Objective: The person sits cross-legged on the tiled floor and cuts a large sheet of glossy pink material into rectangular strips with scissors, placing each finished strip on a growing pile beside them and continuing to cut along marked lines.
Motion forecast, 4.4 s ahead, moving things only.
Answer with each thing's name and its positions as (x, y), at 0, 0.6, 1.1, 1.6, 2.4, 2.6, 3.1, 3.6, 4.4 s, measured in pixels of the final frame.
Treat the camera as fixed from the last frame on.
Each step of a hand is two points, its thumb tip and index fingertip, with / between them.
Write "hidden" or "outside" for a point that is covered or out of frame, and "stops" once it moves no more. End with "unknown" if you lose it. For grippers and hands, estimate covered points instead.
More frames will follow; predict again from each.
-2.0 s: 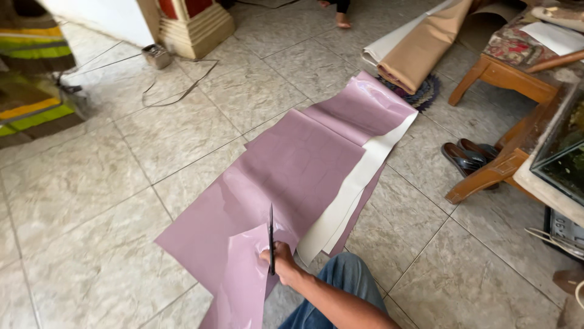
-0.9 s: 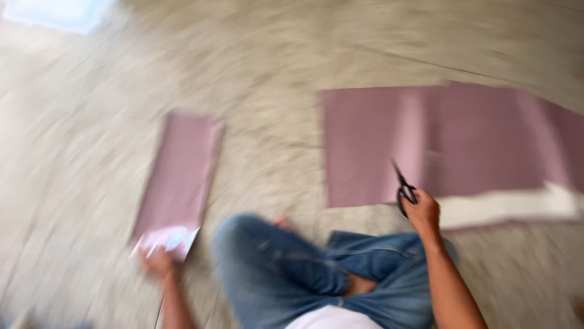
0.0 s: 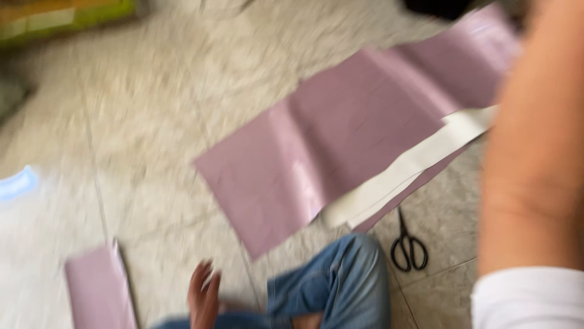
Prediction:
yellow and red scissors: hidden (356, 155) (284, 271) (257, 270) (255, 273) (251, 265) (246, 258) (240, 246) (226, 225)
large glossy pink sheet: (319, 146) (314, 145) (273, 164) (285, 175) (287, 185) (285, 186) (279, 189) (273, 190) (269, 186)
left hand: (216, 269)/(204, 256) (251, 229)/(244, 232) (210, 243)/(185, 252) (237, 247)/(222, 238) (239, 254)/(226, 246) (238, 256)/(227, 248) (240, 261)/(228, 253) (237, 265)/(226, 256) (232, 272)/(220, 262)

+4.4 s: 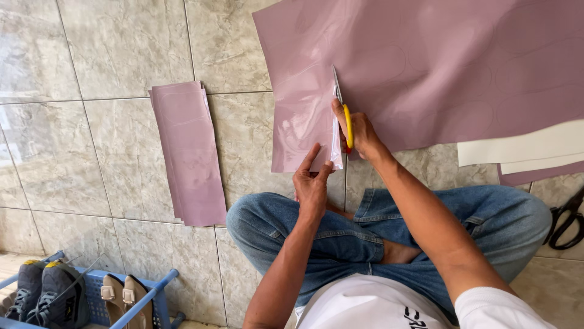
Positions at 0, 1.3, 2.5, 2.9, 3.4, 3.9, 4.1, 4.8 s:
yellow and red scissors: (342, 106) (334, 61) (334, 23) outside (358, 118) (346, 128) (357, 130) (377, 140)
large glossy pink sheet: (429, 71) (431, 52) (433, 46) stops
glossy pink strip: hidden (297, 98) (303, 114) (175, 103) (190, 151) (188, 151) (187, 145) (187, 145)
left hand: (331, 164)/(317, 145) (326, 169)/(313, 151) (307, 178)/(308, 163) (213, 195)/(206, 182) (221, 199)/(212, 190) (208, 206)/(205, 208) (224, 185)/(194, 197) (233, 151)/(211, 141)
right hand: (335, 102)/(348, 137) (324, 52)/(342, 87) (317, 47)/(321, 43) (218, 11)/(226, 19) (342, 130)/(349, 130) (334, 140)/(340, 140) (345, 143)/(351, 141) (364, 153)/(375, 149)

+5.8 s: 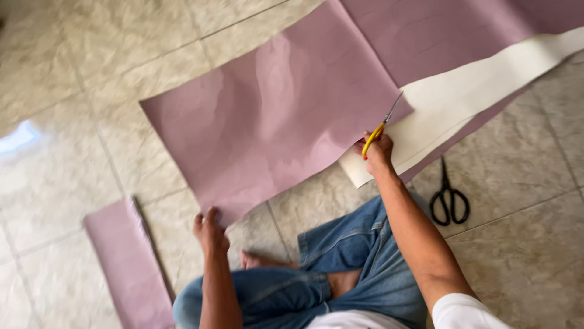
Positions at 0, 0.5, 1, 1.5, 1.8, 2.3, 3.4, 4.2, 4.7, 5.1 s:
yellow and red scissors: (381, 128) (303, 217) (394, 109) (437, 94) (320, 223) (296, 220) (289, 209) (278, 195) (268, 179) (263, 174)
large glossy pink sheet: (278, 110) (262, 120) (266, 119) (299, 102) (303, 112) (310, 131) (314, 138) (310, 139) (306, 138) (306, 136)
left hand: (214, 202)/(212, 201) (250, 203)/(217, 209) (255, 202)/(218, 201) (264, 189)/(252, 181) (267, 191)/(256, 183) (274, 201)/(262, 192) (273, 204)/(261, 194) (269, 208)/(260, 198) (265, 210)/(256, 199) (265, 213)/(254, 201)
right hand: (365, 126)/(366, 128) (302, 213)/(305, 229) (368, 110)/(407, 108) (420, 103)/(432, 98) (325, 216)/(321, 239) (290, 217)/(293, 236) (283, 207)/(291, 228) (271, 194)/(282, 216) (261, 179)/(280, 201) (256, 173)/(276, 194)

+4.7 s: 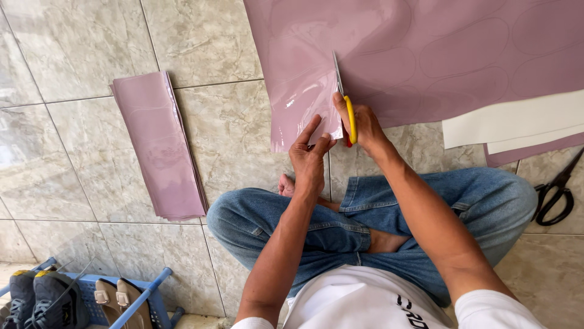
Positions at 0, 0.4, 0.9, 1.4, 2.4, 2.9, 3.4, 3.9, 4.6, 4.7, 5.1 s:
yellow and red scissors: (344, 98) (341, 89) (340, 68) (335, 46) (329, 12) outside (328, 9) (334, 91) (404, 107) (400, 107) (395, 114)
large glossy pink sheet: (415, 53) (416, 51) (415, 41) (424, 30) (458, 5) (463, 3) outside stops
glossy pink strip: hidden hidden hidden (298, 63) (293, 66) (295, 71) (309, 118) (290, 149) (115, 102) (147, 112) (160, 124)
left hand: (328, 135)/(318, 116) (327, 138)/(316, 119) (326, 141)/(317, 122) (324, 142)/(315, 122) (317, 149)/(308, 127) (319, 156)/(310, 135) (313, 184)/(314, 165) (259, 216)/(238, 189) (126, 157)/(97, 148) (155, 160)/(131, 153) (178, 179)/(162, 176)
right hand: (337, 95)/(349, 130) (334, 85)/(347, 120) (333, 65)/(346, 101) (325, 42)/(345, 80) (315, 7)/(341, 46) outside/(337, 31) (310, 33)/(323, 37) (324, 106)/(342, 110) (383, 120)/(394, 124) (382, 122)/(394, 126) (376, 129)/(391, 131)

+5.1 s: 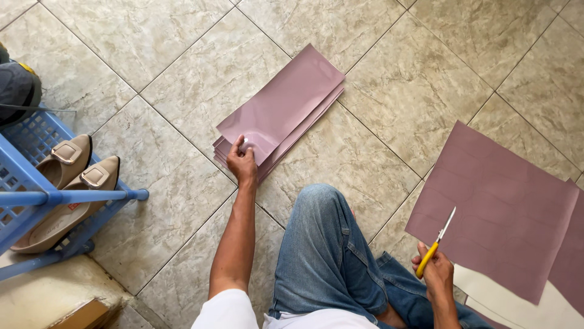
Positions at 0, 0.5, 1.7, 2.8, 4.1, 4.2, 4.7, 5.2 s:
yellow and red scissors: (436, 243) (422, 243) (451, 274) (389, 299) (374, 270) (375, 269) (382, 268) (394, 250)
large glossy pink sheet: (493, 208) (493, 208) (506, 223) (469, 215) (434, 222) (433, 224) (432, 226) (435, 220)
glossy pink strip: (281, 104) (279, 116) stops
left hand: (251, 145)/(242, 131) (242, 159)/(232, 145) (407, 222)/(402, 223) (383, 252)/(385, 239) (385, 236)/(385, 223) (385, 237)/(384, 223) (384, 238)/(384, 223) (382, 235)/(381, 219)
right hand: (420, 242)/(419, 251) (408, 246)/(408, 251) (449, 257)/(435, 259) (388, 302)/(369, 302) (377, 269)/(357, 272) (378, 268)/(357, 273) (384, 265)/(364, 276) (399, 248)/(372, 259)

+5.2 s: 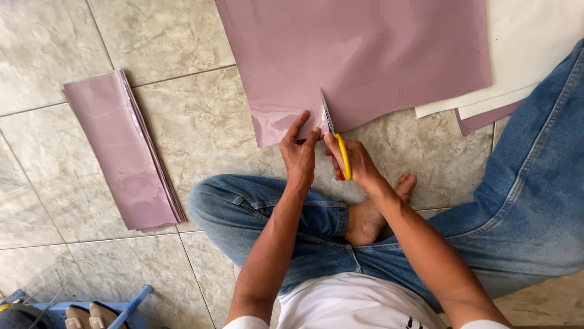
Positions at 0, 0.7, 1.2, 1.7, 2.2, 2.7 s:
yellow and red scissors: (335, 135) (323, 113) (316, 101) (310, 88) (305, 71) (296, 57)
large glossy pink sheet: (356, 46) (353, 32) (350, 28) (347, 31) stops
left hand: (317, 129)/(306, 112) (312, 131)/(301, 113) (308, 136)/(297, 118) (306, 141)/(295, 121) (302, 145)/(291, 125) (299, 151)/(289, 131)
right hand: (329, 135)/(328, 160) (317, 112)/(322, 144) (308, 98)/(322, 133) (301, 84)/(322, 119) (296, 67)/(315, 102) (288, 53)/(306, 88)

